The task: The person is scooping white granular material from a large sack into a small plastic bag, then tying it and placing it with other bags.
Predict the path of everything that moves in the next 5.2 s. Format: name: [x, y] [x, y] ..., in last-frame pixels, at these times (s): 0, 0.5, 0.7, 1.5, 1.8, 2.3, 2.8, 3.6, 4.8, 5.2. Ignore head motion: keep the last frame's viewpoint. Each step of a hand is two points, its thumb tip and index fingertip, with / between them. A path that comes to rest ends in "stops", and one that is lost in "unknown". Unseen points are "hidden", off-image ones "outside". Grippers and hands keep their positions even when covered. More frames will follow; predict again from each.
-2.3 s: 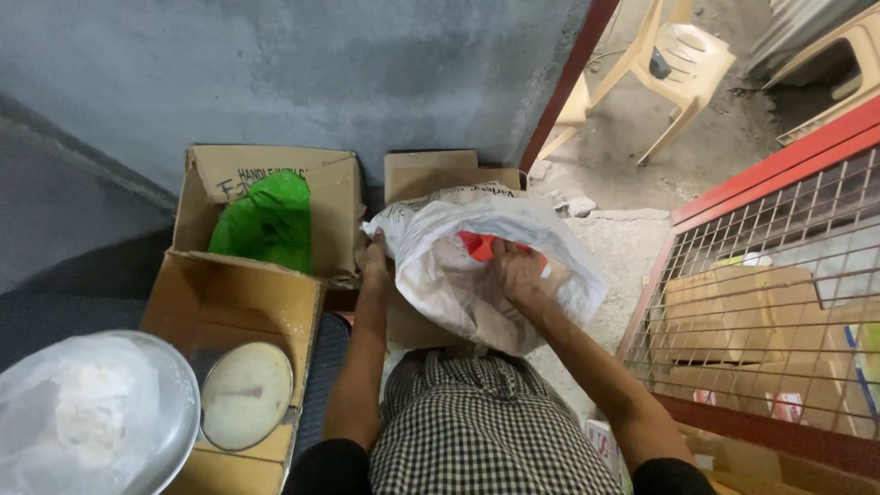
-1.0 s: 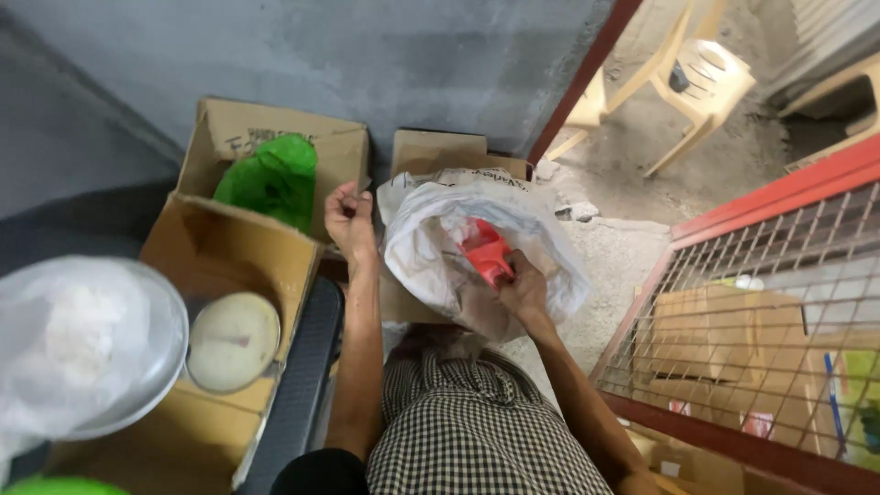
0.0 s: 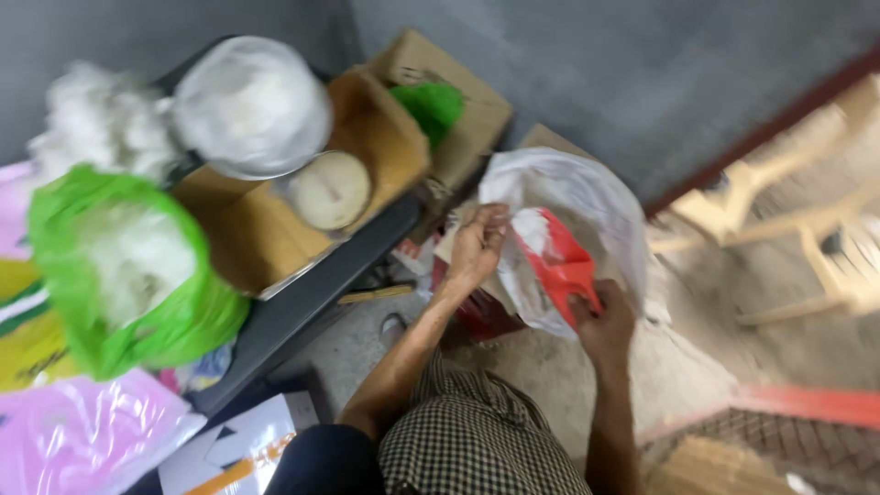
red plastic scoop: [558, 261] [468, 201] [393, 154] [255, 86] [242, 78] [243, 84] [322, 137] [504, 263] [520, 239] [519, 236]
large white woven sack: [567, 237] [567, 237] [567, 237] [567, 237] [567, 237] [567, 237] [567, 237] [523, 240] [544, 250] [540, 242]
small plastic bag of white granules: [250, 104] [250, 104] [222, 107] [239, 111] [234, 109] [224, 106] stops
left hand: [500, 229]/[503, 207] [320, 181]/[315, 165] [209, 160]/[176, 140] [182, 119]/[181, 116] [180, 118]/[168, 106] [178, 117]/[158, 97] [224, 106]/[210, 85] [488, 191]/[477, 144] [518, 209]/[535, 183] [506, 169]/[519, 144]
right hand: [571, 296]/[586, 289] [501, 222]/[510, 215] [427, 167]/[442, 156] [265, 78]/[251, 76] [257, 76]/[239, 71] [263, 81]/[250, 78] [361, 163]/[375, 154] [507, 289]/[524, 280] [513, 241]/[529, 235] [514, 260]/[533, 260]

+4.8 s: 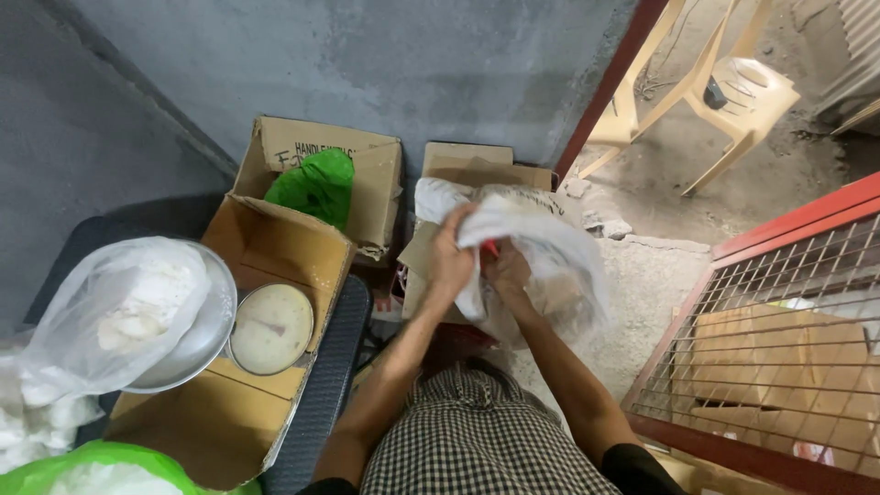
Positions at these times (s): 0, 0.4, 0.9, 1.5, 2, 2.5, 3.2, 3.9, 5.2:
red plastic scoop: [490, 247] [490, 253] [509, 281] [475, 297] [309, 302] [146, 339] [144, 314] [230, 299] [510, 289]
large white woven sack: [523, 261] [514, 259] [505, 261] stops
small plastic bag of white granules: [124, 311] [124, 311] [124, 311] [124, 311] [124, 311] [137, 346] [142, 336] [139, 346] [139, 346]
left hand: [477, 239]/[478, 208] [443, 207]/[442, 180] [421, 211]/[414, 194] [381, 280]/[391, 275] [130, 410]/[97, 410] [113, 385]/[111, 383] [108, 378]/[106, 372] [118, 407]/[78, 414] [517, 307]/[493, 276]
right hand: [485, 253]/[495, 239] [499, 277]/[515, 267] [525, 309]/[543, 303] [510, 314]/[519, 304] [342, 310]/[349, 293] [163, 349]/[149, 330] [167, 324]/[151, 327] [268, 319]/[278, 297] [531, 301]/[531, 280]

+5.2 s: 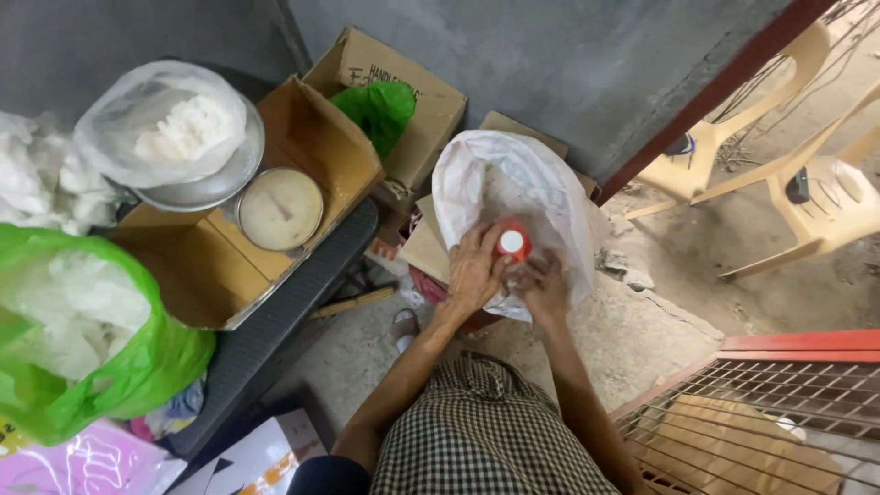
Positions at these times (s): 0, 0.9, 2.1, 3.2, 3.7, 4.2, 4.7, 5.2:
red plastic scoop: [510, 241] [533, 209] [511, 230] [478, 221] [478, 221] [478, 221] [478, 221] hidden
large white woven sack: [514, 220] [516, 204] [516, 229] [287, 107] stops
left hand: [510, 259]/[500, 221] [445, 209]/[434, 189] [449, 227]/[430, 201] [507, 204]/[520, 209] [543, 249]/[537, 219] [396, 230]/[409, 220] [96, 197]/[72, 187] [109, 147]/[111, 154]
right hand: [524, 268]/[531, 251] [553, 206]/[557, 201] [528, 233]/[531, 224] [494, 243]/[480, 227] [550, 206]/[527, 200] [428, 220]/[414, 214] [226, 116]/[225, 85] [190, 84]/[201, 73]

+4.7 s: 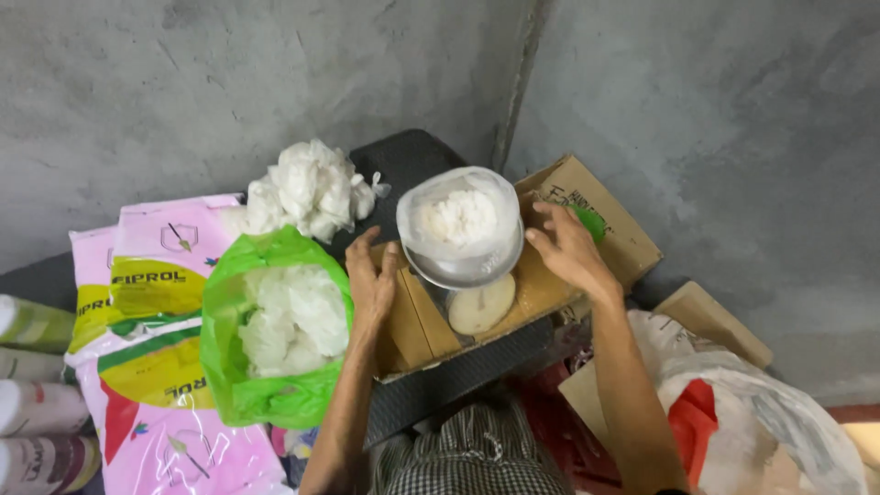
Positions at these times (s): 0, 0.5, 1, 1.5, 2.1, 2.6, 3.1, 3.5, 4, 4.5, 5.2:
small plastic bag of white granules: [459, 220] [466, 203] [466, 207] [474, 192] [474, 208] [466, 249] [462, 243] [497, 169] [485, 248] [471, 221] [493, 225]
left hand: [392, 248]/[376, 230] [417, 211]/[409, 212] [422, 186]/[408, 174] [431, 129]/[401, 100] [474, 171]/[449, 116] [499, 215]/[490, 193] [481, 227]/[471, 206] [492, 157]/[486, 150] [489, 203]/[488, 200] [456, 206]/[458, 201] [480, 204]/[482, 208]
right hand: [531, 235]/[537, 206] [496, 186]/[503, 177] [487, 182]/[485, 173] [511, 106]/[510, 92] [481, 147]/[471, 95] [449, 195]/[415, 180] [562, 151]/[565, 134] [513, 251]/[504, 236] [517, 179]/[522, 170] [470, 214]/[465, 192] [484, 196]/[484, 180]

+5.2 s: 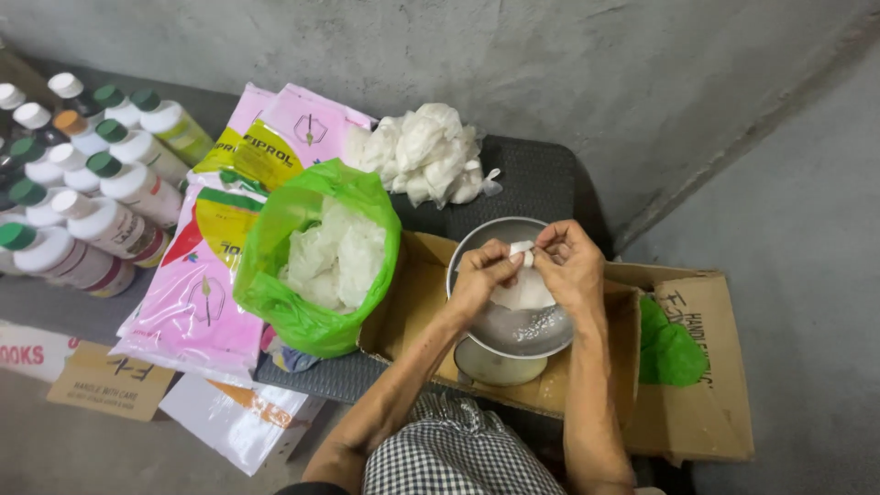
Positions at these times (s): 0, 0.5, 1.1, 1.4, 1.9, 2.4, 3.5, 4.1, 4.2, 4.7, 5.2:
small plastic bag of white granules: [524, 285] [516, 285] [507, 292] [526, 290] [520, 294] [445, 220] [428, 152] stops
small empty clear plastic bag: hidden hidden hidden hidden hidden hidden hidden hidden hidden [333, 273] [314, 279]
left hand: [519, 258]/[521, 262] [508, 263]/[511, 260] [496, 266]/[490, 258] [496, 276]/[494, 251] [475, 261]/[479, 253] [365, 192]/[371, 177] [310, 213]/[325, 210] [331, 320]/[328, 302] [334, 314]/[329, 297] [327, 279]/[334, 264] [290, 283]/[288, 245]
right hand: [534, 252]/[543, 237] [516, 259]/[525, 248] [491, 291]/[499, 254] [521, 262]/[539, 245] [483, 274]/[500, 259] [406, 177]/[413, 178] [370, 157]/[370, 150] [349, 281]/[350, 265] [350, 280]/[351, 272] [343, 250]/[344, 242] [319, 313]/[323, 296]

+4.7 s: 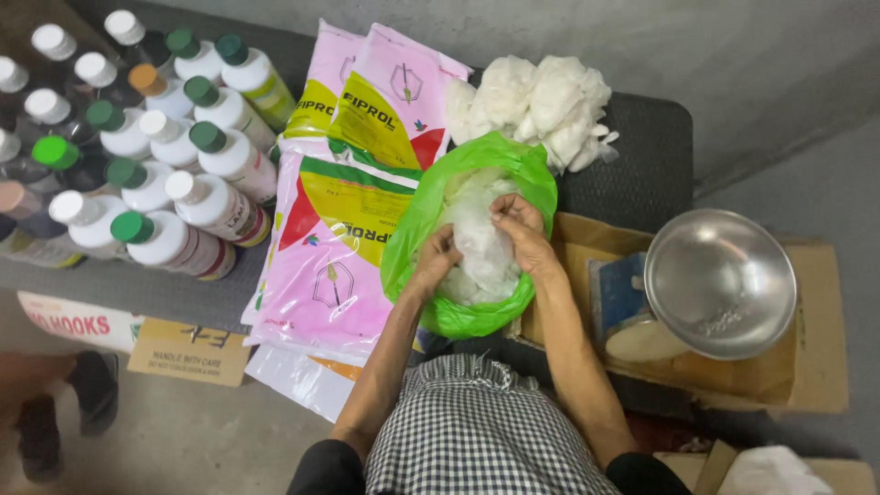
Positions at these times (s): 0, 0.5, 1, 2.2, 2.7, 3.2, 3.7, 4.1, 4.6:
small empty clear plastic bag: [477, 241] [458, 248] [453, 260] [453, 239] [460, 246] [494, 272] [536, 355] [579, 451] [585, 489]
left hand: [466, 247]/[465, 228] [440, 253]/[438, 211] [419, 248]/[420, 238] [421, 219]/[425, 224] [459, 260]/[461, 217] [479, 253]/[491, 248] [536, 300]/[546, 306] [567, 438]/[570, 425] [581, 438]/[594, 430]
right hand: [498, 217]/[500, 208] [457, 283]/[457, 263] [473, 285]/[476, 261] [480, 259]/[491, 231] [461, 260]/[472, 247] [539, 266]/[529, 253] [553, 380]/[548, 373] [640, 481]/[631, 471] outside

